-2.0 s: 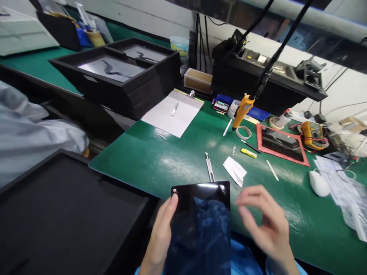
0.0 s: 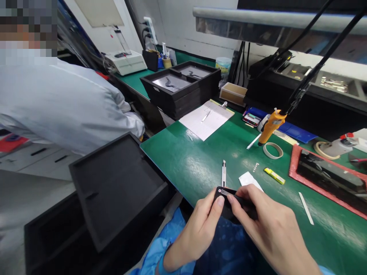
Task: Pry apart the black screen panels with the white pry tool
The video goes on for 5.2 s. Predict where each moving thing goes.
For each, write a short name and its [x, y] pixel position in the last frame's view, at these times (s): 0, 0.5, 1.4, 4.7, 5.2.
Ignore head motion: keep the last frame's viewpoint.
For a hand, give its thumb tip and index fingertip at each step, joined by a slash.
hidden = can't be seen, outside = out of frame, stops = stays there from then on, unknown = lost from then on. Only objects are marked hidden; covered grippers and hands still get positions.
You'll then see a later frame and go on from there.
black screen panel: [229, 228] [231, 230] [227, 237] hidden [218, 226]
thin black stick with white tip: [235, 196] [236, 197] [238, 197] [261, 166] [261, 166]
right hand: [234, 198]/[238, 204] [229, 197]/[236, 205] [225, 190]/[242, 202] [256, 164]/[262, 168] [256, 164]/[263, 169]

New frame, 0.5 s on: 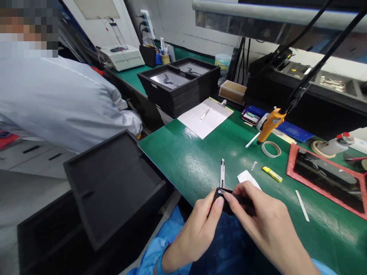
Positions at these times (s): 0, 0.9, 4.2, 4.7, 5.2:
black screen panel: [229, 228] [226, 234] hidden [217, 224] [216, 224]
thin black stick with white tip: [235, 196] [237, 196] [259, 164] stops
left hand: [223, 195]/[238, 197] [220, 195]/[230, 196] unknown
right hand: [228, 196]/[235, 203] [224, 189]/[240, 200] [254, 162]/[260, 167] stops

